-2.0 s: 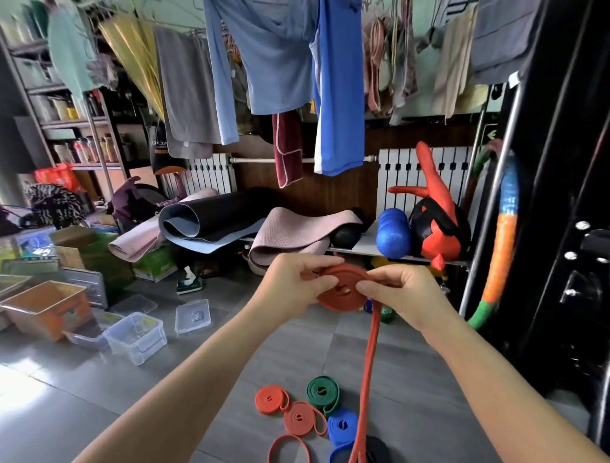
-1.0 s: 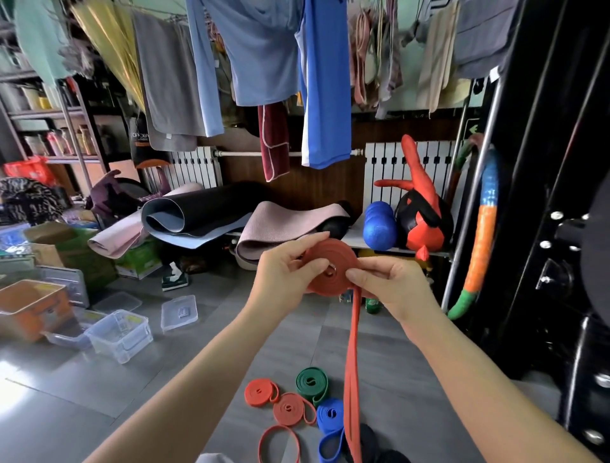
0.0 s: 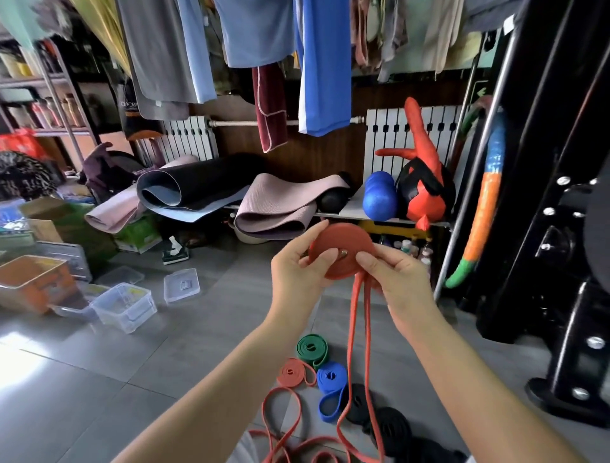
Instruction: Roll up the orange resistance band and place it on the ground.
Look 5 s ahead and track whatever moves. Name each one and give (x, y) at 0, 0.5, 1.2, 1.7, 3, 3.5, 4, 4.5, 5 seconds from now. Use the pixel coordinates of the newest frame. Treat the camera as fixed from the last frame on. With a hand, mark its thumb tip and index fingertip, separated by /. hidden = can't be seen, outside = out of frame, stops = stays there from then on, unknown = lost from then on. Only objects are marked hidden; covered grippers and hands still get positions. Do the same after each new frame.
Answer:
orange resistance band: (341, 251) (345, 285) (345, 292) (343, 276) (349, 280) (341, 297) (341, 297) (335, 311) (337, 308)
left hand: (336, 253)/(330, 220) (343, 274)/(371, 248) (338, 280)/(353, 247) (332, 274)/(341, 239) (339, 282)/(328, 255) (332, 284)/(357, 259) (328, 296)/(334, 268) (326, 303)/(349, 271) (328, 309)/(322, 278)
right hand: (355, 257)/(355, 242) (354, 280)/(353, 263) (356, 290)/(352, 276) (362, 279)/(361, 265) (367, 280)/(368, 265) (357, 294)/(358, 277) (359, 294)/(358, 273) (347, 308)/(345, 290) (359, 312)/(360, 294)

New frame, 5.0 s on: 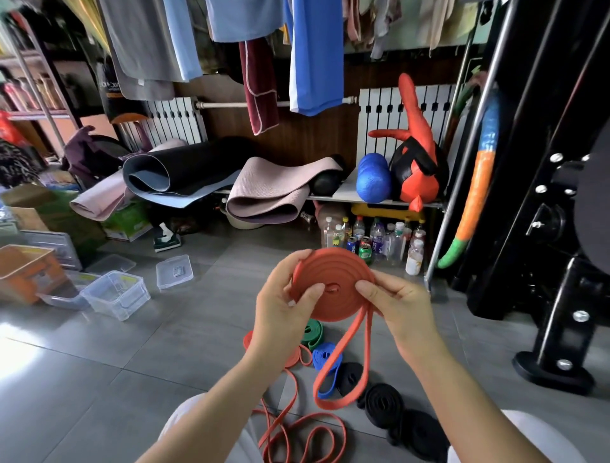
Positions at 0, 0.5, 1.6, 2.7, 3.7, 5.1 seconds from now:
orange resistance band: (332, 284) (333, 317) (319, 316) (310, 247) (248, 321) (241, 365)
orange resistance band: (291, 425) (291, 425) (291, 425) (291, 425) (291, 425) (275, 448)
left hand: (323, 286)/(316, 253) (324, 300)/(353, 274) (322, 299)/(350, 268) (301, 238)/(297, 208) (241, 319)/(232, 315) (253, 391)/(244, 386)
right hand: (353, 288)/(355, 271) (343, 305)/(336, 285) (339, 300)/(332, 280) (341, 244)/(344, 237) (255, 318)/(261, 316) (279, 372)/(276, 373)

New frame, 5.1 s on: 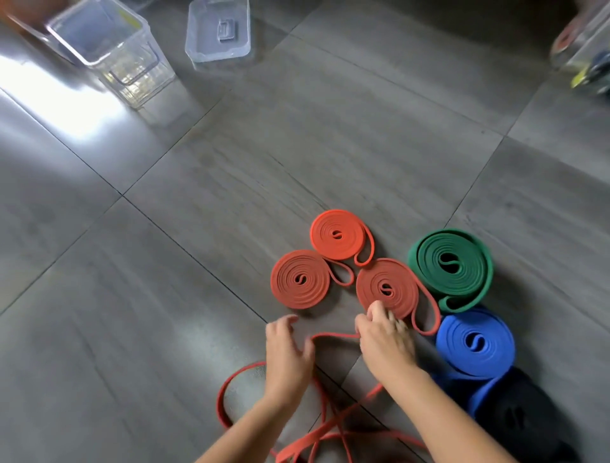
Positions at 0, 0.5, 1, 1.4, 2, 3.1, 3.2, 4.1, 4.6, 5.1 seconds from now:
orange resistance band: (319, 415) (378, 398) outside hidden hidden hidden hidden hidden hidden hidden
left hand: (306, 336)/(293, 314) (381, 435)/(370, 409) unknown
right hand: (363, 324)/(357, 319) (382, 427)/(378, 401) unknown

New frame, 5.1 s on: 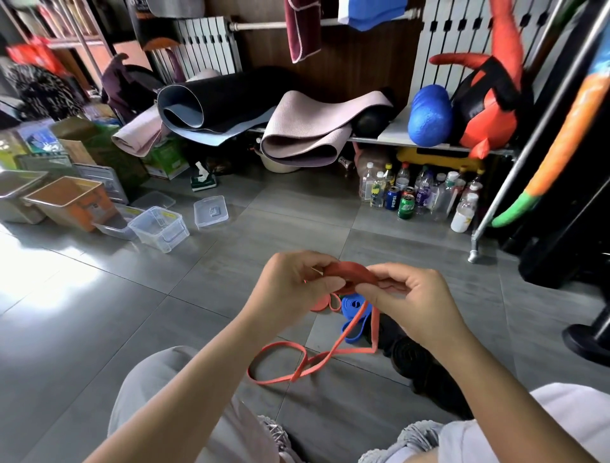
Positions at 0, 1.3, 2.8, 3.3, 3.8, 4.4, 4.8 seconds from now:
orange resistance band: (348, 277) (351, 254) (359, 182) (350, 184) (369, 78) (383, 149) (381, 106)
left hand: (339, 281)/(349, 272) (345, 261)/(341, 240) (345, 176)/(350, 162) (351, 188)/(375, 149) (363, 74)/(363, 40) (378, 134)/(419, 110) (362, 103)/(366, 53)
right hand: (353, 290)/(351, 275) (351, 257)/(351, 244) (373, 213)/(374, 193) (359, 197)/(359, 190) (387, 107)/(391, 88) (397, 149)/(395, 135) (397, 144)/(397, 127)

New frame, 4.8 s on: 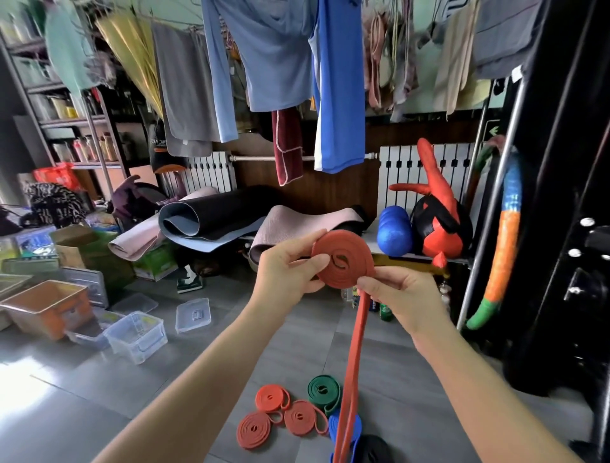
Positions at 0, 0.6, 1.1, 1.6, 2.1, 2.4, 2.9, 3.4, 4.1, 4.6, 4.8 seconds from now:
orange resistance band: (341, 259) (331, 284) (340, 275) (332, 295) (326, 284) (335, 288) (327, 319) (342, 281) (331, 321) (326, 339) (322, 324)
left hand: (328, 257)/(327, 230) (335, 280)/(341, 251) (325, 266)/(329, 257) (326, 290)/(346, 241) (315, 275)/(319, 244) (324, 286)/(316, 260) (327, 304)/(354, 278) (329, 270)/(324, 239) (338, 308)/(358, 277) (330, 316)/(341, 303) (316, 300)/(321, 284)
right hand: (356, 283)/(354, 272) (345, 295)/(341, 281) (358, 301)/(354, 290) (343, 308)/(341, 293) (347, 297)/(345, 284) (352, 294)/(351, 283) (340, 316)/(340, 299) (360, 299)/(359, 285) (351, 321)/(350, 309) (348, 336)/(345, 319) (350, 329)/(349, 312)

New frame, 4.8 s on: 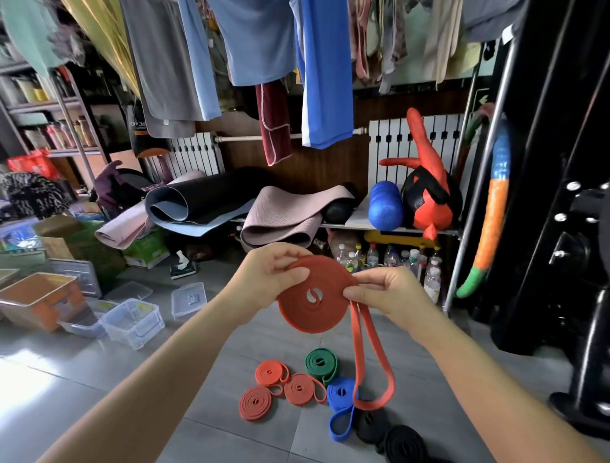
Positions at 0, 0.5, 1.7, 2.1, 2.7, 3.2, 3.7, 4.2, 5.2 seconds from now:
orange resistance band: (315, 294) (312, 312) (255, 298) (247, 305) (297, 336) (312, 343) (327, 345) (331, 361) (318, 333)
left hand: (307, 271)/(312, 254) (324, 304)/(346, 261) (256, 284)/(267, 259) (249, 291)/(256, 267) (300, 325)/(313, 301) (314, 332)/(332, 309) (319, 318)/(323, 308) (324, 346)/(354, 319) (299, 327)/(296, 302)
right hand: (343, 297)/(341, 281) (332, 301)/(326, 287) (376, 366)/(381, 361) (393, 354)/(383, 363) (354, 388)/(357, 362) (328, 347)/(329, 337) (348, 344)/(345, 330) (338, 350)/(336, 336) (343, 342)/(343, 331)

